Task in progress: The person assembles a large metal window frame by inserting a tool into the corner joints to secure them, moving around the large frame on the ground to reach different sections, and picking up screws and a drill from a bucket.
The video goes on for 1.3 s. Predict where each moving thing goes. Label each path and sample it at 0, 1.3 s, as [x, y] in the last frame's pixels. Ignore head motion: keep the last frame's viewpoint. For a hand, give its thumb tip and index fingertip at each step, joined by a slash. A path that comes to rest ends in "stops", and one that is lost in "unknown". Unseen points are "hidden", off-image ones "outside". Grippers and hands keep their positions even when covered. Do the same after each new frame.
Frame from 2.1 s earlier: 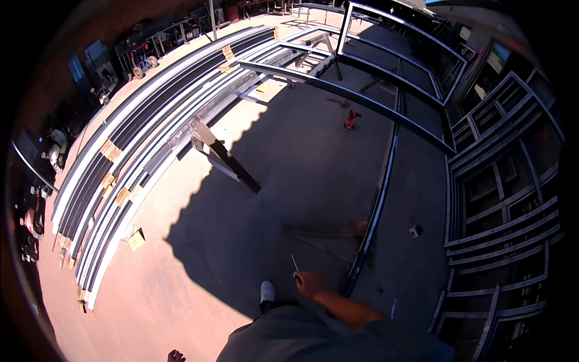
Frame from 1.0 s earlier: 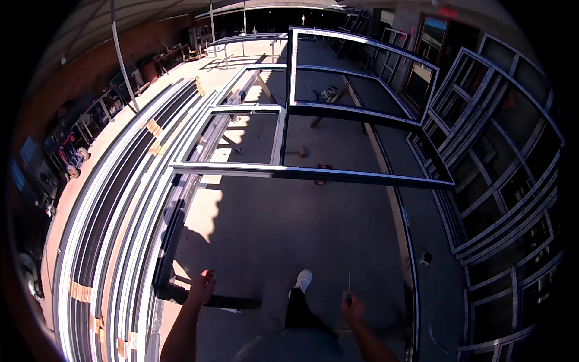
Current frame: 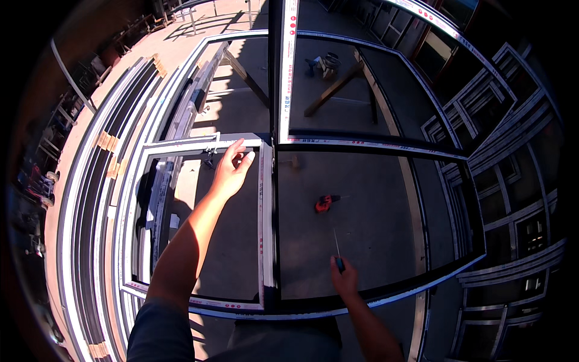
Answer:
teal T-handle hex key: [339, 259] [326, 127]
hinged aluminium window sash: [389, 77] [357, 103]
left hand: [251, 156]/[243, 141] [306, 104]/[286, 83]
right hand: [332, 260]/[334, 259] [318, 122]/[324, 120]

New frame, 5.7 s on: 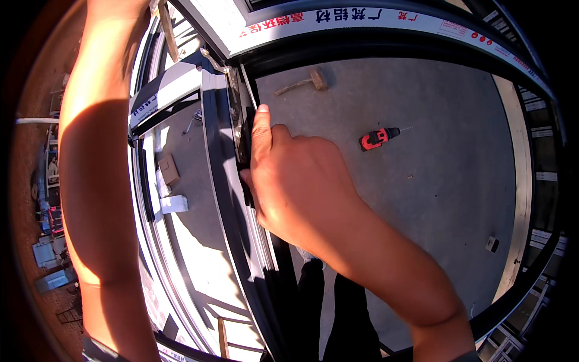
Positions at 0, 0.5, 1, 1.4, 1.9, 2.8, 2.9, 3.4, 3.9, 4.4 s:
teal T-handle hex key: hidden [256, 161] [267, 149] [287, 160] [374, 143] [349, 133] stops
hinged aluminium window sash: hidden [343, 10] [335, 3] outside outside outside outside outside outside outside
right hand: [256, 171]/[268, 118] [247, 134]/[242, 113] [234, 157]/[268, 108] [275, 161]/[282, 129] [369, 142]/[361, 148] [350, 101]/[340, 110] [350, 98]/[338, 109] [358, 96]/[339, 89] [363, 100]/[341, 84] [356, 98]/[333, 87]

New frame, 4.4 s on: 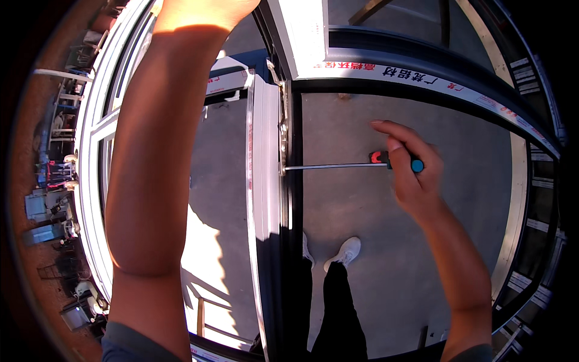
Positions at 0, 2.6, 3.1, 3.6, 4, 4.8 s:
teal T-handle hex key: [380, 165] [385, 176] [384, 169] [382, 170] stops
hinged aluminium window sash: [405, 58] hidden hidden [408, 70] [412, 65] [408, 62]
right hand: [392, 139]/[375, 124] [389, 182]/[380, 178] [401, 175]/[381, 142] [406, 137]/[380, 149] [376, 193]/[381, 173] [379, 179]/[376, 158]

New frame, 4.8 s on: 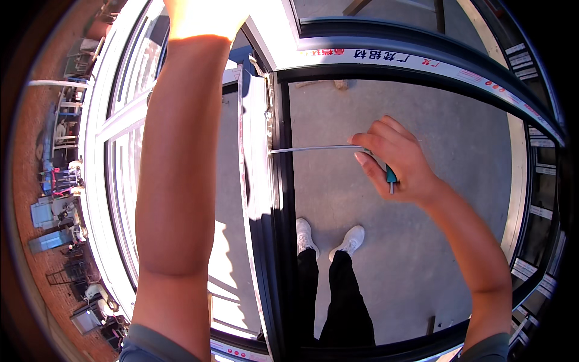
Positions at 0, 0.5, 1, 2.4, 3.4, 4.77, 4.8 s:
teal T-handle hex key: [364, 149] [364, 143] [386, 137] [372, 83] [374, 80] [402, 126] [398, 138]
hinged aluminium window sash: [385, 45] [392, 46] [414, 50] [420, 49] [423, 47] [434, 41] [434, 40]
right hand: [366, 159]/[360, 138] [382, 147]/[374, 118] [414, 131]/[397, 134] [390, 84]/[380, 73] [368, 96]/[381, 73] [397, 116]/[401, 116] [394, 132]/[399, 130]

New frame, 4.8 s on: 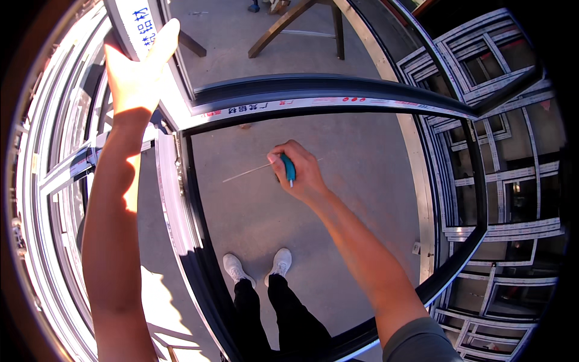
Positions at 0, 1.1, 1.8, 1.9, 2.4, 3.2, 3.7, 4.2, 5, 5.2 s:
teal T-handle hex key: [279, 163] [377, 320] [371, 321] [370, 322] [369, 316] [375, 316] [408, 346] outside outside outside
hinged aluminium window sash: [317, 72] [363, 40] outside outside [397, 0] [459, 28] stops
left hand: [174, 31]/[150, 20] [119, 13]/[100, 8] [112, 14]/[91, 11] [112, 13]/[90, 10] unknown
right hand: [274, 159]/[279, 156] [373, 316]/[380, 313] [370, 316]/[374, 312] [370, 316]/[374, 312] [369, 313]/[374, 309] [372, 312]/[380, 307] [395, 348]/[413, 338] outside outside outside

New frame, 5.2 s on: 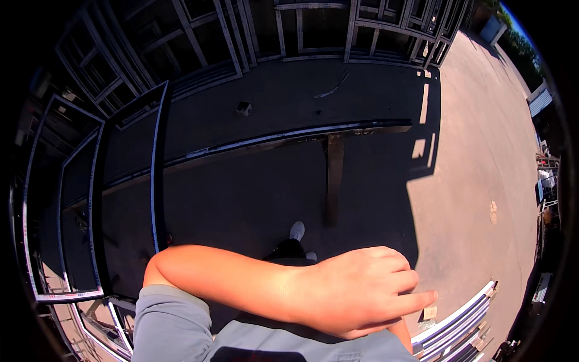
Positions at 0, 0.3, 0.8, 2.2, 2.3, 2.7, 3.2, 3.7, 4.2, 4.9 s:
teal T-handle hex key: [385, 281] [406, 282] hidden hidden hidden [394, 51] [341, 32] [281, 22] [226, 34] [162, 61]
left hand: [395, 314]/[424, 290] [338, 204]/[344, 190] [376, 155]/[372, 140] [383, 93]/[371, 94] [383, 94]/[372, 97] [384, 102]/[376, 109] [299, 50]/[293, 56] [292, 65]/[292, 74] [221, 64]/[220, 73] [152, 86]/[153, 94]
right hand: [382, 271]/[391, 266] [402, 279]/[410, 280] [439, 249]/[443, 248] [439, 104]/[437, 105] [432, 97]/[431, 99] [395, 54]/[395, 54] [353, 47]/[353, 47] [274, 21]/[281, 23] [233, 37]/[239, 35] [160, 62]/[164, 60]

